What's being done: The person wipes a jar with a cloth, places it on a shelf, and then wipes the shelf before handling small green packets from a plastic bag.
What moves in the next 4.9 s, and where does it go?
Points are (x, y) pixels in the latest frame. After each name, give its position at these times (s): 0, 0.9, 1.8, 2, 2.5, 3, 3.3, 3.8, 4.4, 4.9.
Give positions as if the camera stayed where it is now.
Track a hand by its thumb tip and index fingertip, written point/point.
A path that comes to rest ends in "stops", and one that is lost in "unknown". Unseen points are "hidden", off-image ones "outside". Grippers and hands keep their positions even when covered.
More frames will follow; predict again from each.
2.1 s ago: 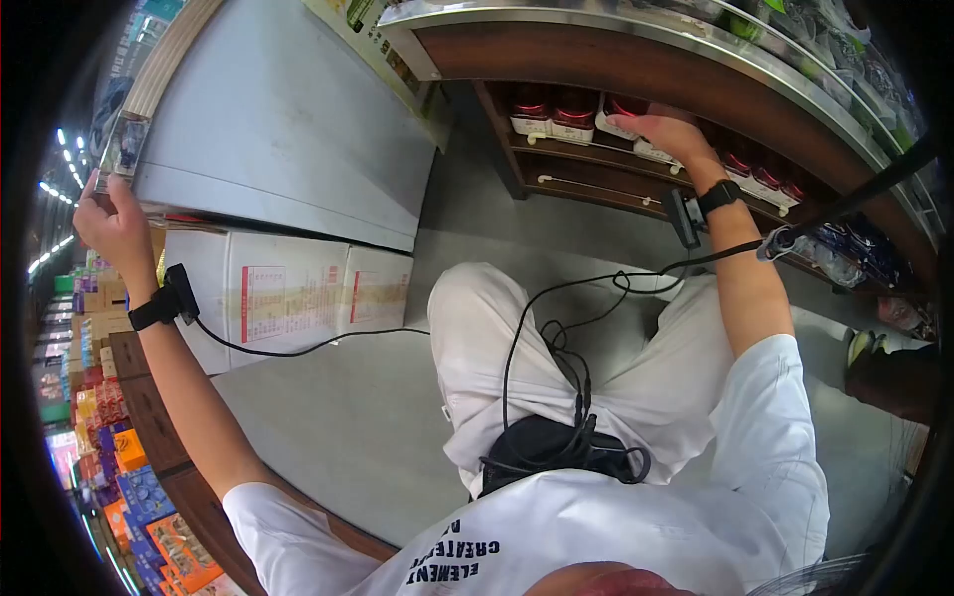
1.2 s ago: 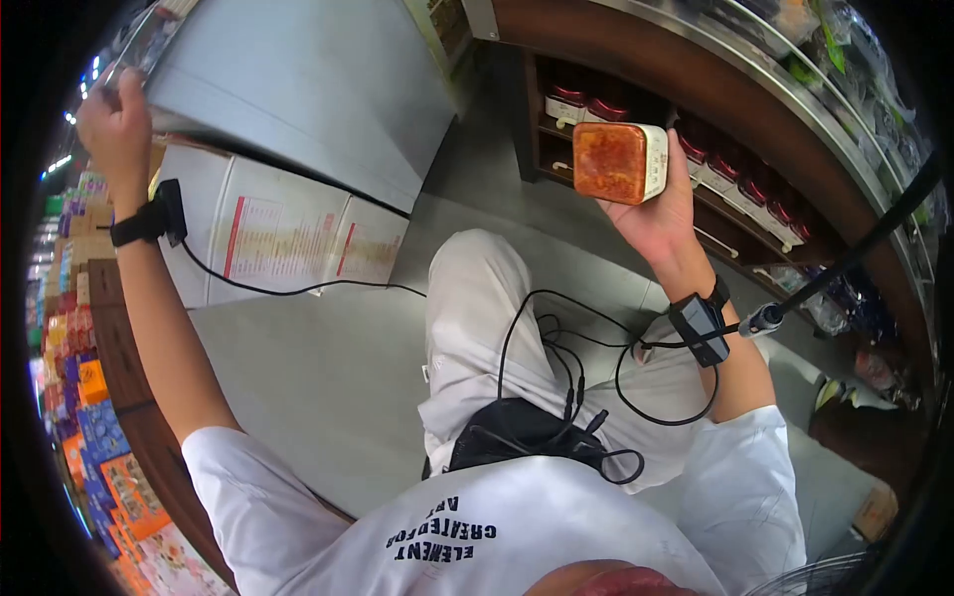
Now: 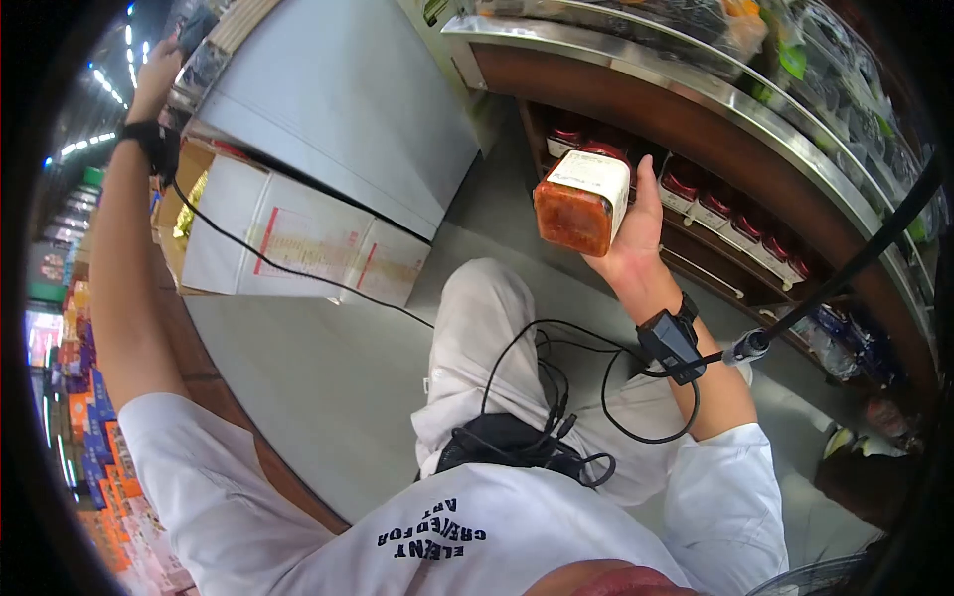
square glass jar with red lid and white label: (584, 200) (620, 204) (523, 238) (537, 249) (551, 263) (562, 232) (549, 255) (573, 224) (573, 224) (593, 222)
blue-grey cloth: (195, 28) (596, 177) (511, 213) (518, 218) (529, 233) (530, 241) (539, 230) (546, 276) (540, 268) (550, 258)
left hand: (180, 46)/(177, 43) (576, 190)/(573, 170) (508, 225)/(539, 220) (516, 232)/(538, 226) (520, 228)/(544, 219) (514, 221)/(543, 217) (527, 232)/(550, 232) (528, 227)/(552, 228) (527, 230)/(550, 228) (535, 234)/(561, 230)
right hand: (653, 159)/(584, 150) (657, 166)/(624, 157) (518, 256)/(521, 195) (531, 270)/(533, 196) (551, 287)/(556, 229) (556, 263)/(567, 205) (552, 277)/(554, 225) (566, 259)/(587, 204) (560, 254)/(587, 204) (580, 251)/(608, 202)

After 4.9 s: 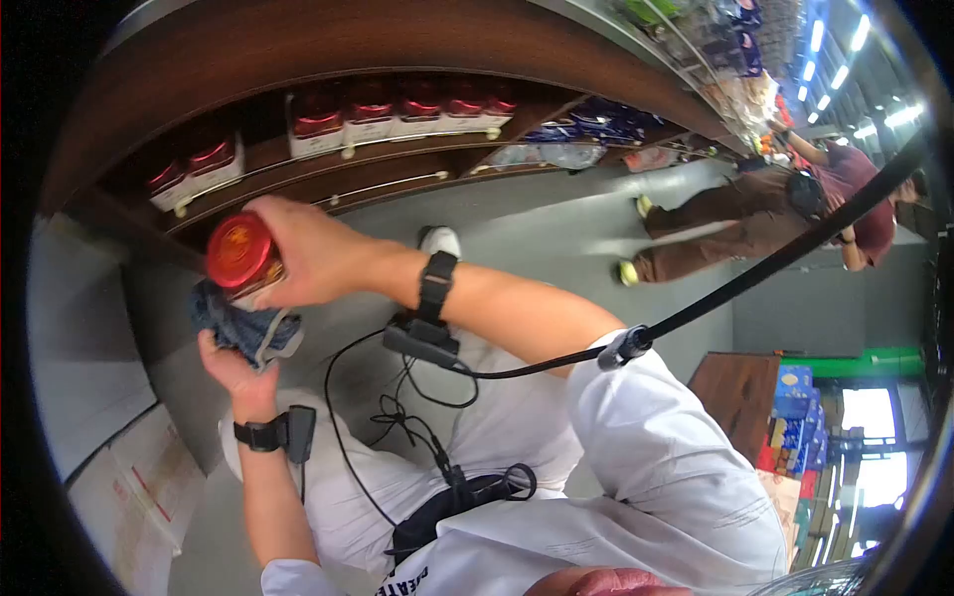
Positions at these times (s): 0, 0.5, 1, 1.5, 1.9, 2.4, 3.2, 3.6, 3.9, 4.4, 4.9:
square glass jar with red lid and white label: (246, 259) (215, 379) (200, 297) (201, 285) (191, 296) (193, 317) (204, 303) (188, 301) (177, 295) (179, 309) (176, 318)
blue-grey cloth: (246, 326) (201, 307) (227, 351) (220, 350) (202, 364) (198, 358) (196, 372) (186, 370) (179, 354) (179, 365) (179, 375)
left hand: (212, 320)/(230, 286) (195, 352)/(211, 317) (180, 348)/(195, 313) (184, 351)/(194, 316) (171, 370)/(175, 334) (175, 356)/(184, 331) (177, 369)/(178, 343) (170, 372)/(167, 349) (187, 359)/(166, 337) (184, 355)/(169, 347) (159, 362)/(155, 353)
right hand: (261, 309)/(246, 217) (254, 415)/(196, 340) (212, 344)/(187, 253) (199, 322)/(196, 250) (188, 321)/(182, 264) (182, 330)/(179, 288) (191, 323)/(198, 296) (172, 312)/(182, 297) (162, 315)/(170, 282) (165, 335)/(172, 285) (163, 333)/(166, 289)

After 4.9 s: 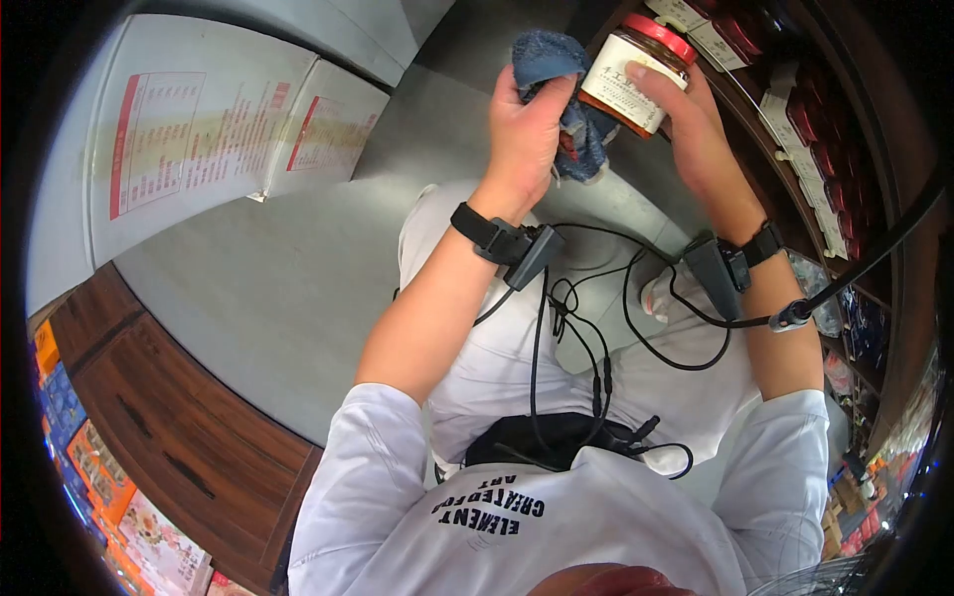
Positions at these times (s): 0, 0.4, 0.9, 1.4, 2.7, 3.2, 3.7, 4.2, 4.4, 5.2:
square glass jar with red lid and white label: (637, 76) (684, 107) (773, 233) (767, 257) (604, 268) (639, 299) (681, 277) (680, 241) (699, 228) (726, 230)
blue-grey cloth: (563, 100) (606, 117) (691, 170) (578, 168) (546, 292) (576, 337) (631, 314) (649, 293) (654, 256) (694, 215)
left hand: (569, 69)/(557, 58) (602, 83)/(608, 74) (675, 122)/(709, 140) (628, 165)/(595, 151) (499, 281)/(542, 246) (559, 359)/(554, 288) (668, 321)/(593, 269) (669, 287)/(644, 255) (673, 245)/(647, 211) (707, 212)/(694, 191)
right hand: (632, 69)/(638, 48) (689, 96)/(678, 83) (804, 243)/(785, 209) (792, 267)/(781, 229) (610, 278)/(606, 230) (652, 310)/(635, 248) (698, 280)/(668, 250) (694, 249)/(665, 214) (710, 229)/(689, 199) (732, 239)/(720, 212)

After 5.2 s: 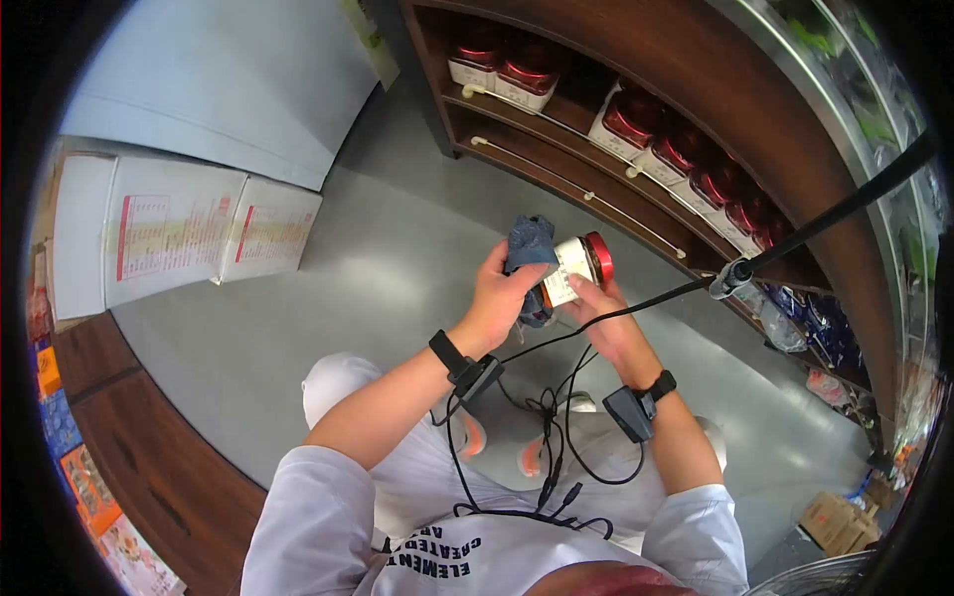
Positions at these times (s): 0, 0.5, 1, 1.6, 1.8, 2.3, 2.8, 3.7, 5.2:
square glass jar with red lid and white label: (574, 270) (628, 263) (627, 274) (619, 284) (616, 284) (619, 289) (622, 292) (625, 296) (627, 283)
blue-grey cloth: (531, 264) (578, 251) (581, 271) (579, 273) (577, 275) (580, 296) (581, 300) (586, 290) (582, 278)
left hand: (538, 257)/(532, 240) (590, 261)/(586, 222) (590, 285)/(590, 241) (591, 272)/(595, 245) (591, 262)/(592, 247) (590, 251)/(604, 262) (591, 251)/(613, 269) (598, 297)/(600, 259) (600, 268)/(597, 253)
right hand: (574, 277)/(572, 254) (629, 267)/(623, 247) (624, 283)/(615, 266) (650, 266)/(626, 271) (645, 268)/(623, 271) (648, 275)/(636, 270) (650, 276)/(641, 266) (653, 277)/(639, 271) (670, 274)/(629, 265)

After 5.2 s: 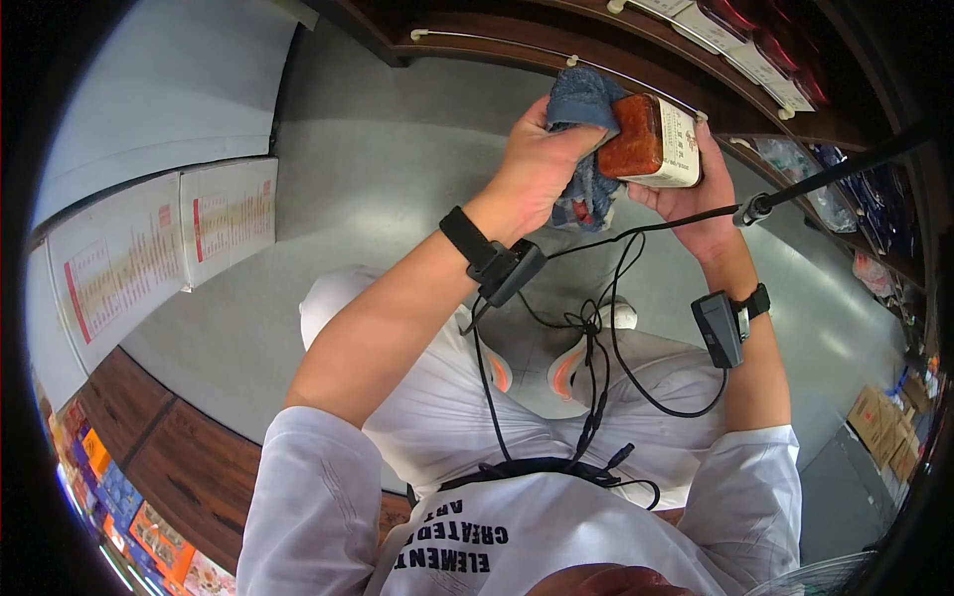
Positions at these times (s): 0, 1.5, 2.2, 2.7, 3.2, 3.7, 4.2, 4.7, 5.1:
square glass jar with red lid and white label: (650, 142) (617, 128) (607, 150) (629, 140) (643, 160) (651, 86) outside outside outside
blue-grey cloth: (584, 143) (578, 174) (580, 78) (590, 93) (629, 129) (536, 72) (518, 31) (437, 22) (455, 19)
left hand: (607, 124)/(597, 106) (554, 84)/(609, 90) (577, 94)/(594, 84) (589, 117)/(596, 99) (615, 159)/(631, 122) (547, 79)/(545, 51) outside (419, 9)/(436, 2) (431, 6)/(450, 1)
right hand: (707, 120)/(645, 118) (576, 189)/(660, 57) (598, 190)/(622, 111) (611, 181)/(646, 108) (613, 181)/(650, 124) (630, 110)/(680, 61) outside (444, 6)/outside outside

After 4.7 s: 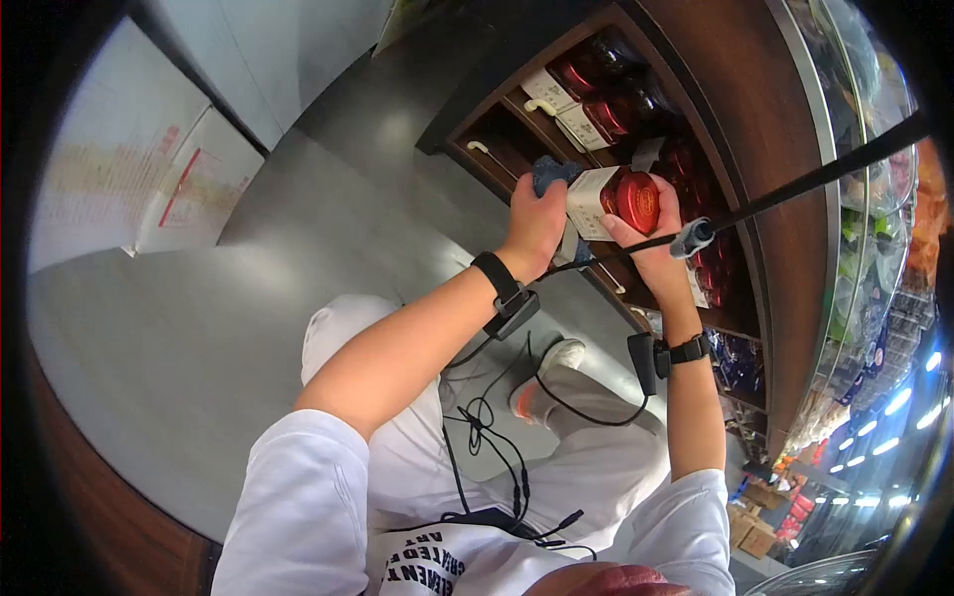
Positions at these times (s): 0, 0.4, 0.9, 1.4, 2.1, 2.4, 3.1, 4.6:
square glass jar with red lid and white label: (613, 203) (629, 185) (642, 162) (625, 157) (614, 163) stops
blue-grey cloth: (556, 194) (563, 197) (554, 196) (550, 191) (562, 195) (546, 192) (536, 186) (457, 200)
square glass jar with red lid and white label: (601, 119) (601, 119) (601, 119) (601, 119) (601, 119) (595, 121) (619, 150) (523, 222)
left hand: (558, 181)/(559, 175) (560, 180)/(563, 178) (555, 176)/(557, 177) (548, 170)/(551, 172) (563, 174)/(566, 176) (547, 171)/(548, 174) (527, 161)/(533, 166) (460, 212)/(471, 209)
right hand: (604, 220)/(639, 183) (633, 197)/(650, 166) (644, 171)/(676, 140) (631, 164)/(650, 125) (616, 161)/(647, 139) (597, 118)/(619, 83) (618, 173)/(658, 130) (519, 213)/(538, 182)

